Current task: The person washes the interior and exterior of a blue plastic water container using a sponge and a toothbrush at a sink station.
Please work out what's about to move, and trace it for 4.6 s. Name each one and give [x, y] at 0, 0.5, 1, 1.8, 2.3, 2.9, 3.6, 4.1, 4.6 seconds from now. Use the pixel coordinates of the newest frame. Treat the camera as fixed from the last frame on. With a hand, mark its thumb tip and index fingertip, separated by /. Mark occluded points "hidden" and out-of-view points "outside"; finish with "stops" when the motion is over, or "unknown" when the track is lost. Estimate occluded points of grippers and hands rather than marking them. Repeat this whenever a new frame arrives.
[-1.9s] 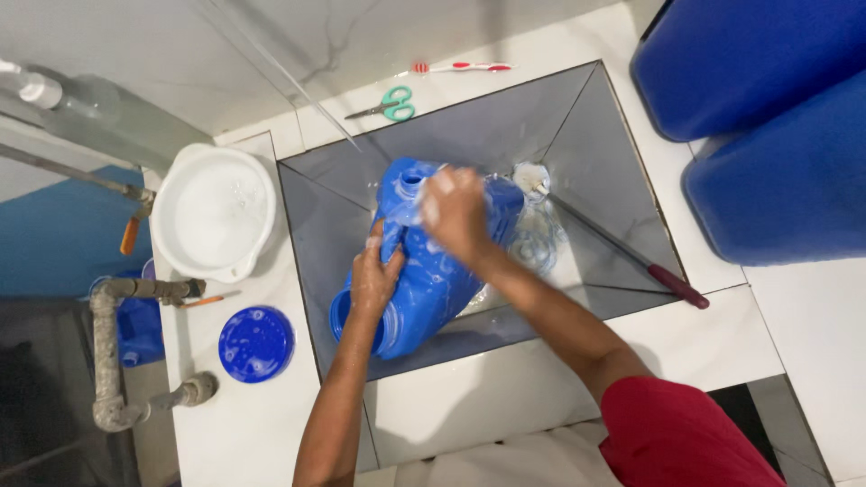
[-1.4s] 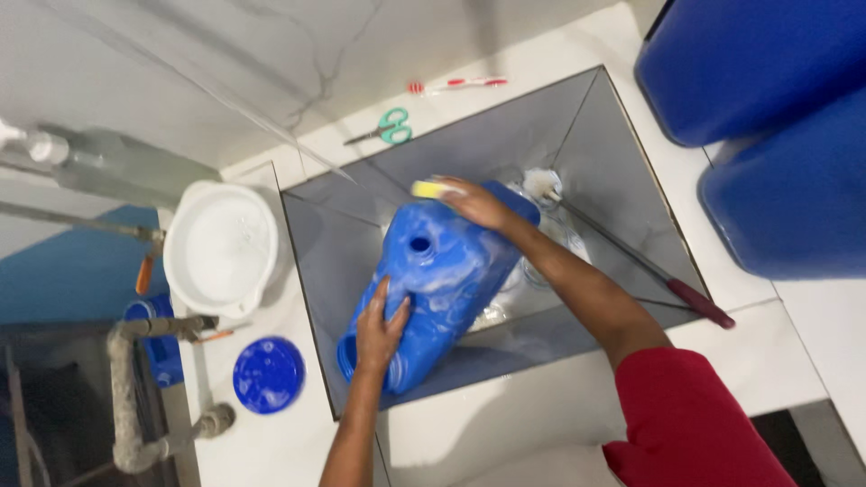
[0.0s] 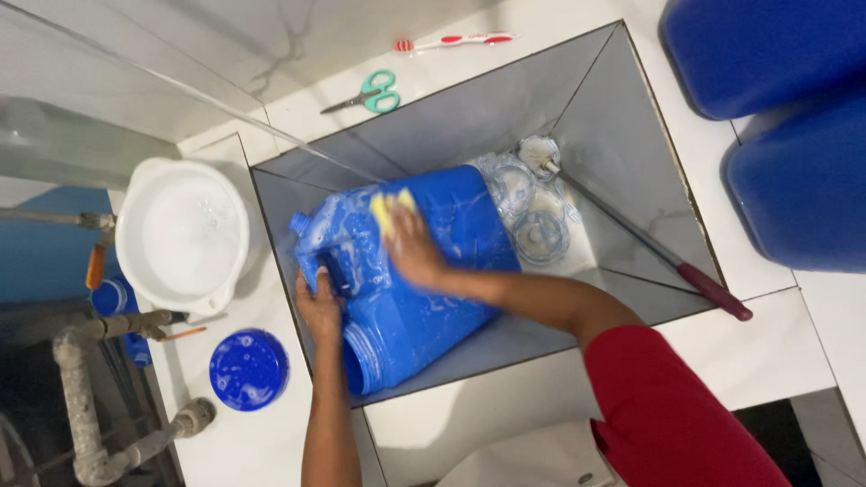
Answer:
blue plastic water container: [403, 273] [400, 272] [400, 270] [423, 267] [456, 250] [448, 225] [413, 235] [439, 219] [464, 191]
yellow sponge: [391, 208] [450, 200] [492, 251] [379, 231] [475, 142] [258, 167] [224, 216] stops
left hand: [323, 265]/[317, 257] [327, 263]/[319, 256] [324, 260]/[311, 253] [359, 240]/[330, 227] [427, 239]/[396, 218] [400, 210]/[392, 203] [364, 222]/[353, 222] [392, 182]/[366, 177] [404, 158]/[392, 148]
right hand: [399, 235]/[406, 209] [429, 245]/[439, 221] [460, 258]/[482, 231] [393, 279]/[384, 268] [479, 174]/[465, 156] [273, 229]/[241, 205] [350, 130]/[347, 146] [344, 135]/[350, 133] [345, 125]/[347, 134]

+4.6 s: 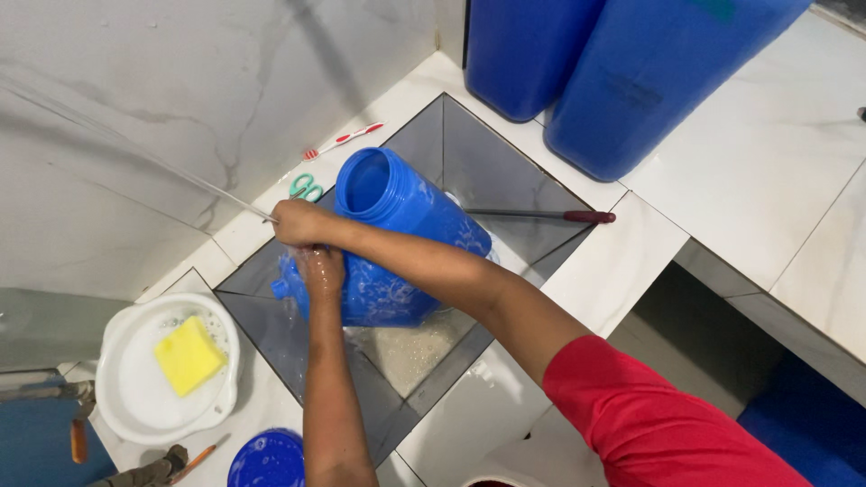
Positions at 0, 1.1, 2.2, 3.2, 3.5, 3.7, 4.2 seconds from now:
blue plastic water container: [390, 246] [376, 295] [390, 270] [420, 245] [424, 243] [423, 233] [424, 230]
red and white toothbrush: [344, 139] [344, 139] [356, 142] [466, 226] [468, 237] [457, 217] [449, 208]
left hand: [335, 239]/[324, 237] [324, 309]/[322, 315] [346, 284]/[333, 291] [410, 229]/[396, 227] [424, 226]/[409, 222] [419, 213]/[404, 212] [410, 220]/[399, 216]
right hand: [282, 228]/[286, 236] [291, 229]/[296, 238] [373, 145]/[369, 141] [479, 239]/[456, 202] [486, 254]/[460, 220] [491, 247]/[465, 210] [491, 244]/[464, 214]

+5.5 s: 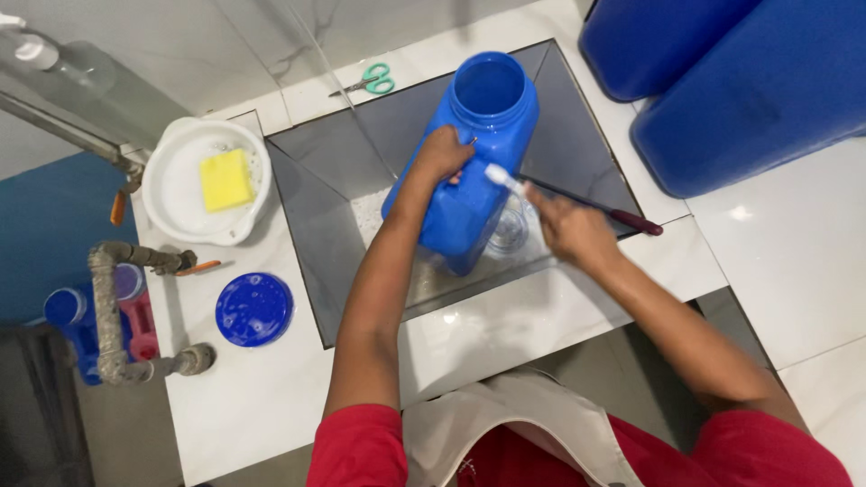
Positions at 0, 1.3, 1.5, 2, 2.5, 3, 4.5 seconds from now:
blue plastic water container: [463, 165] [409, 215] [400, 214] [396, 220] [403, 206] [412, 177] [390, 226]
red and white toothbrush: [521, 189] [420, 66] [412, 39] [412, 39] [412, 39] [412, 39] [433, 217]
left hand: [472, 151]/[461, 157] [361, 204]/[361, 213] [346, 219]/[348, 227] [338, 227]/[340, 230] [349, 209]/[344, 207] [386, 153]/[358, 141] [328, 225]/[315, 247]
right hand: [538, 223]/[519, 190] [442, 79]/[430, 68] [385, 77]/[374, 64] [365, 125]/[361, 141] [350, 116]/[346, 132] [339, 105]/[333, 118] [450, 221]/[436, 216]

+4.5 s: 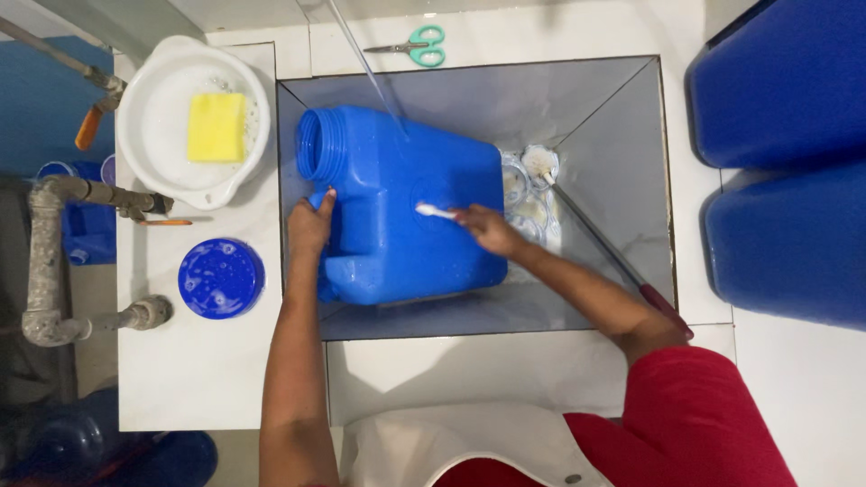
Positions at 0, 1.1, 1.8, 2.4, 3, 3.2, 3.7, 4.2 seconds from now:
blue plastic water container: [403, 206] [402, 197] [397, 196] [423, 169] [424, 207] [414, 208] [427, 211] [426, 197]
red and white toothbrush: [453, 215] [448, 227] [507, 10] stops
left hand: [334, 190]/[316, 207] [328, 183]/[311, 201] [325, 176]/[310, 191] [403, 113]/[374, 83] [384, 186]/[401, 170] [351, 201]/[364, 177] [385, 200]/[390, 180] [379, 182]/[361, 166]
right hand: [472, 219]/[457, 208] [459, 219]/[437, 200] [397, 61]/[387, 58] [351, 56]/[349, 74] [354, 54]/[355, 74] [367, 61]/[366, 78] [358, 60]/[355, 78] [362, 60]/[360, 73]

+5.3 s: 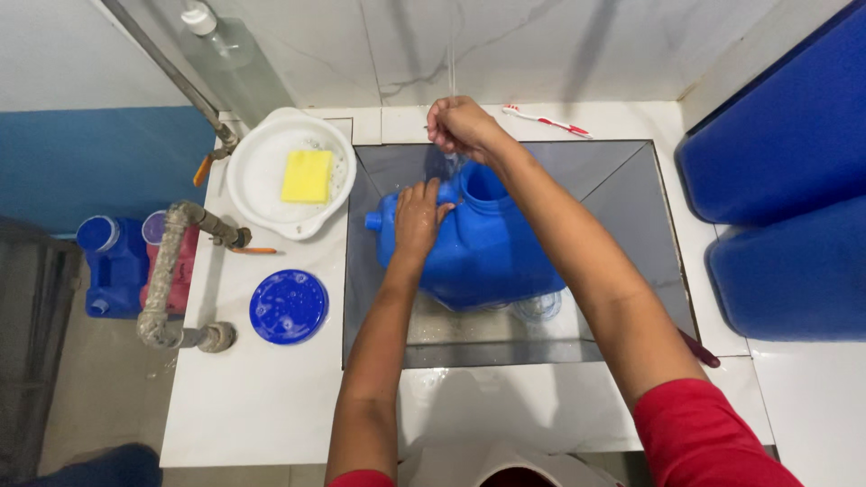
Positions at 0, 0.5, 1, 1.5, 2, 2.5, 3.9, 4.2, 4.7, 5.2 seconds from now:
blue plastic water container: [476, 239] [479, 243] [459, 233] [375, 206] [350, 197] [364, 185] [523, 240] [481, 251] [464, 232] [452, 246]
left hand: [455, 207]/[436, 183] [461, 219]/[439, 223] [383, 270]/[403, 276] [274, 347]/[308, 331] [264, 353]/[298, 338] [278, 357]/[307, 341] [450, 185]/[427, 165] [463, 249]/[446, 230] [431, 213]/[415, 200] [431, 219]/[426, 212]
right hand: [441, 119]/[435, 128] [458, 207]/[435, 167] [438, 176]/[429, 127] [423, 29]/outside [402, 33]/[435, 17] unknown

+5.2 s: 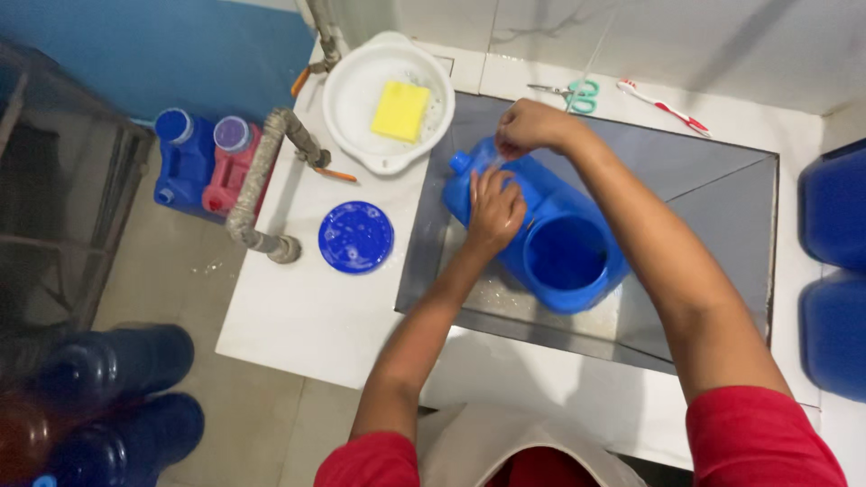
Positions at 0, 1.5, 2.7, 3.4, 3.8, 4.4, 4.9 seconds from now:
blue plastic water container: [539, 230] [507, 238] [540, 239] [513, 239] [510, 240] [506, 246] [515, 251]
yellow sponge: [401, 111] [561, 253] [605, 266] [553, 238] [562, 264] [536, 211] [571, 316]
left hand: [524, 198]/[520, 189] [458, 198]/[440, 187] [548, 227]/[544, 209] [452, 239]/[449, 235] [449, 243]/[443, 235] [451, 246]/[443, 243] [457, 246]/[447, 238]
right hand: [502, 129]/[503, 140] [554, 248]/[572, 234] [601, 255]/[598, 247] [556, 252]/[569, 234] [551, 267]/[570, 252] [530, 231]/[546, 214] [573, 287]/[583, 289]

